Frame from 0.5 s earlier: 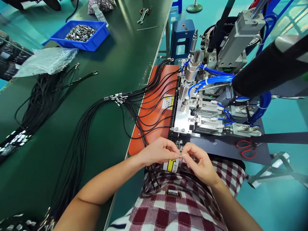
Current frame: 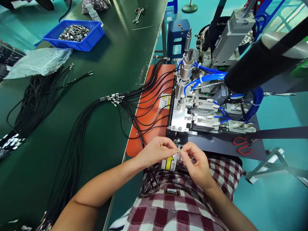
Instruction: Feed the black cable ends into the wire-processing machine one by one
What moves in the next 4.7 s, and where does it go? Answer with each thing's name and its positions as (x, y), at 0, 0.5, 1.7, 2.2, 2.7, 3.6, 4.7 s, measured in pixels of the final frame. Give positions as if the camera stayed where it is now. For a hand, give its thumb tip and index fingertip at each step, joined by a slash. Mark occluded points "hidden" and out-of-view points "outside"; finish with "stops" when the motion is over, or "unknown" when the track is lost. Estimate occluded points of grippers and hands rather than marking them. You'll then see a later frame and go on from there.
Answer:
small metal cord clip: (179, 151) (178, 159) (178, 150) (178, 149) (178, 149) (178, 150) hidden
left hand: (180, 151)/(176, 153) (180, 160)/(177, 160) (180, 151)/(174, 152) (180, 150)/(175, 151) (180, 150)/(175, 151) (181, 150)/(176, 152) (183, 155)/(182, 155)
right hand: (182, 152)/(182, 156) (181, 156)/(180, 159) (179, 150)/(180, 152) (178, 149)/(179, 151) (178, 148)/(179, 150) (180, 149)/(180, 151) (182, 151)/(182, 158)

